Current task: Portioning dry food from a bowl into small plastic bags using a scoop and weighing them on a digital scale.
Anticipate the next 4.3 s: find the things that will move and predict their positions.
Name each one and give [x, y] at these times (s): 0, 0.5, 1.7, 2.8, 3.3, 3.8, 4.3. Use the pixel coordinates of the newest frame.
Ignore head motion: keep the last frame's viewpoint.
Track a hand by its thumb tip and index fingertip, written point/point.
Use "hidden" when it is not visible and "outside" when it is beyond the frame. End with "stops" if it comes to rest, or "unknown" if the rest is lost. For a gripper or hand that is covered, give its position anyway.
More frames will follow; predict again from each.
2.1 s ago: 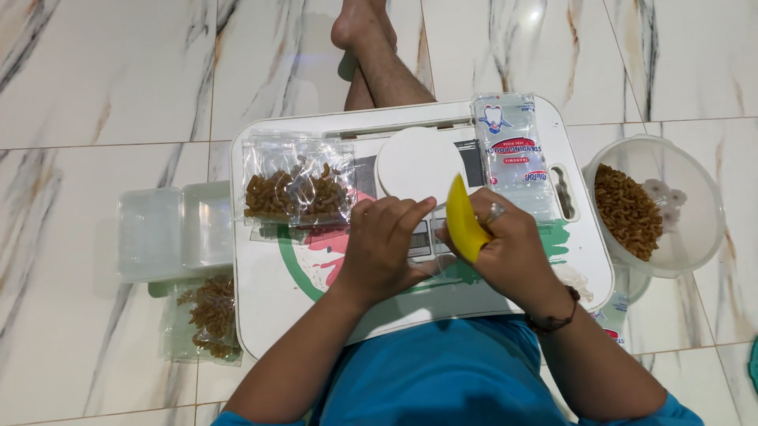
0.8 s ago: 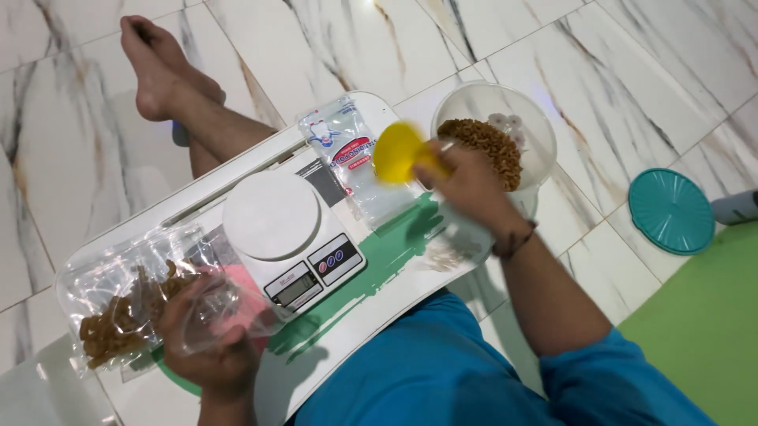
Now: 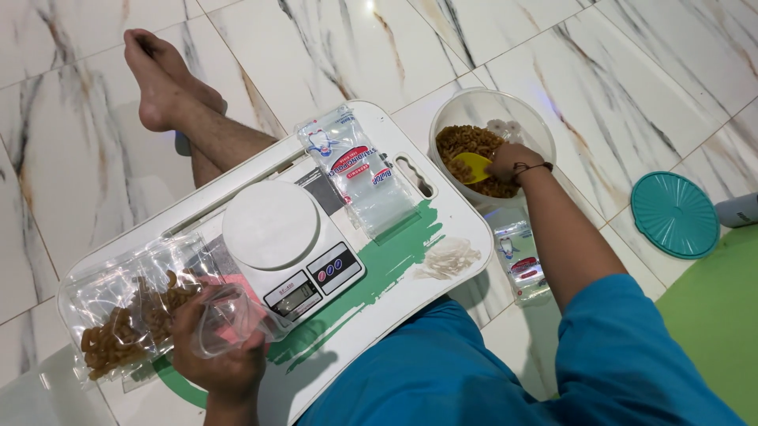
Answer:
yellow plastic scoop: [474, 167] [467, 161] [284, 235] [477, 168] [470, 155] [445, 142] [282, 229]
small clear plastic bag: [237, 319] [237, 319] [257, 296] [212, 338] [218, 325] [246, 307] [266, 280]
left hand: [255, 330]/[206, 291] [261, 331]/[206, 293] [296, 272]/[224, 261] [177, 375]/[187, 299] [224, 330]/[183, 291] [295, 304]/[236, 276] [305, 276]/[233, 257]
right hand: [490, 170]/[502, 174] [483, 167]/[489, 170] [314, 223]/[325, 213] [500, 165]/[504, 171] [489, 165]/[493, 171] [475, 145]/[481, 144] [321, 217]/[314, 199]

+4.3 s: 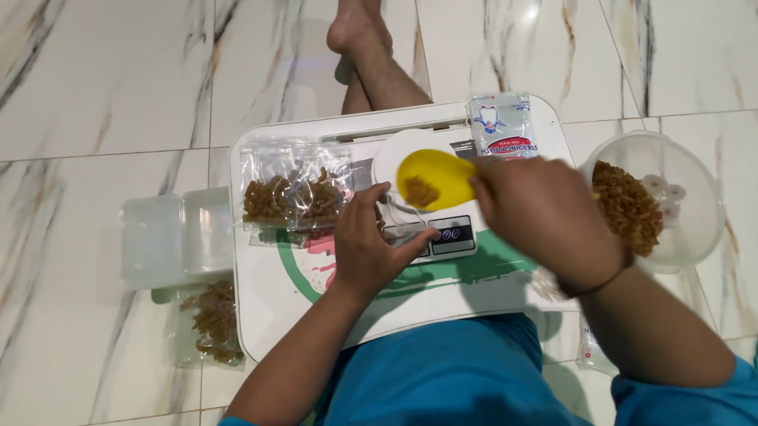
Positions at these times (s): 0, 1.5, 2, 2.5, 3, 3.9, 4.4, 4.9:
yellow plastic scoop: [438, 180] [450, 171] [429, 197] [624, 179] [595, 189] [607, 192] [600, 196] [608, 191]
small clear plastic bag: [400, 218] [407, 219] [381, 234] [381, 227] [380, 228] hidden hidden [419, 236]
left hand: [433, 231]/[385, 184] [417, 224]/[412, 193] [412, 234]/[363, 181] [400, 236]/[359, 180] [399, 252]/[360, 186] [469, 285]/[450, 248] [458, 278]/[457, 230] [445, 271]/[446, 219]
right hand: [483, 185]/[478, 167] [451, 204]/[451, 175] [414, 243]/[446, 183] [645, 189]/[642, 189] [614, 210]/[615, 216] [619, 214]/[626, 217] [609, 216]/[614, 216] [621, 212]/[626, 212]

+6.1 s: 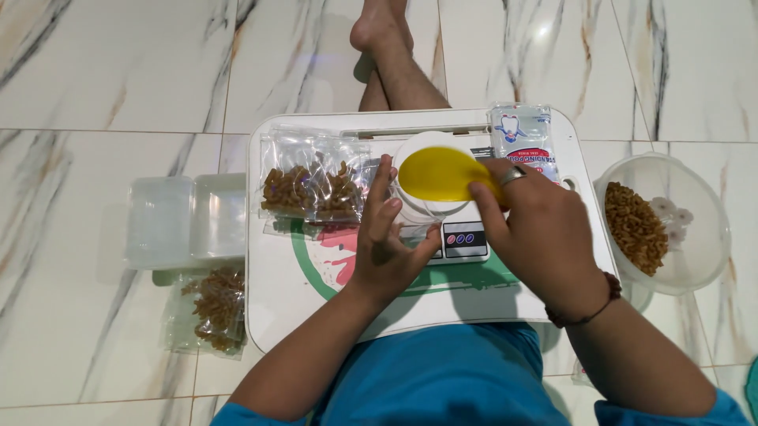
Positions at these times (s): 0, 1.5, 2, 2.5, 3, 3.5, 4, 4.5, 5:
yellow plastic scoop: [445, 175] [630, 160] [615, 157] [514, 177] [473, 175] [403, 196] [366, 154] [391, 161] [523, 214]
small clear plastic bag: [415, 219] [430, 175] [430, 175] [430, 175] [409, 221] [344, 208] [328, 177] [335, 181] [352, 176]
left hand: [433, 223]/[403, 204] [341, 218]/[324, 217] [340, 218]/[326, 216] [383, 198]/[368, 182] [402, 195]/[407, 209] [312, 142]/[327, 158] [301, 154]/[278, 114] [315, 170]/[319, 157] [333, 172]/[330, 163]
right hand: [481, 187]/[485, 164] [576, 175]/[590, 170] [564, 174]/[574, 170] [476, 182]/[477, 181] [437, 201]/[436, 207] [395, 226]/[395, 207] [373, 188]/[378, 171] [401, 192]/[414, 166] [532, 230]/[541, 209]

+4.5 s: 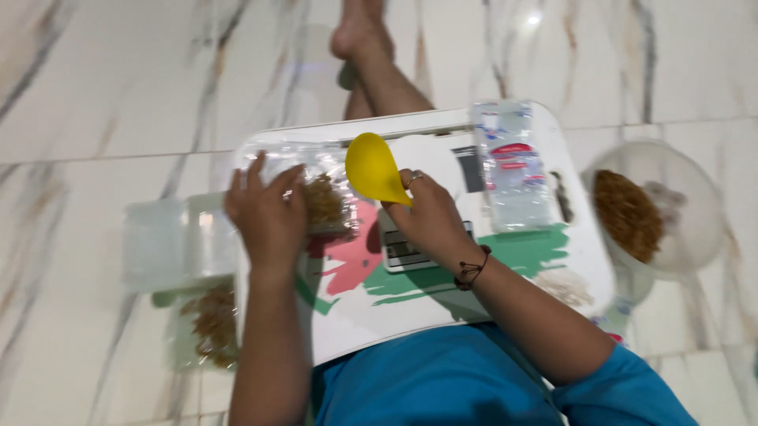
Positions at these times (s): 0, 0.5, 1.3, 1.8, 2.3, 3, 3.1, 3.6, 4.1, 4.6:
yellow plastic scoop: [375, 170] [515, 212] [508, 254] [692, 208] [554, 201] [460, 227] [461, 227] [472, 227] [479, 222] [477, 219]
small clear plastic bag: [320, 195] [334, 190] stops
small clear plastic bag: hidden hidden hidden [566, 270] [443, 219] [436, 214] [421, 222] [423, 222] [427, 228] [427, 228]
left hand: [301, 185]/[304, 171] [319, 186]/[315, 177] [317, 173]/[310, 166] [339, 196]/[338, 197] [435, 231]/[435, 231] [436, 233]/[426, 231] [436, 237]/[429, 235] [427, 240]/[431, 237] stops
right hand: [388, 201]/[400, 174] [524, 228]/[532, 206] [526, 254]/[527, 241] [608, 226]/[600, 218] [499, 234]/[485, 219] [433, 243]/[438, 228] [432, 246]/[436, 229] [444, 249]/[444, 233] stops

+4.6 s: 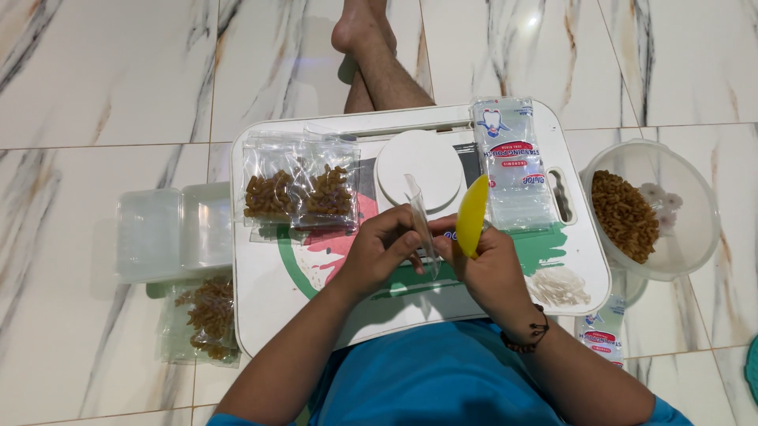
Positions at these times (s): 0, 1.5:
yellow plastic scoop: [471, 217] [427, 257]
small clear plastic bag: [422, 225] [399, 203]
left hand: [420, 231]/[422, 239] [440, 248]/[424, 242]

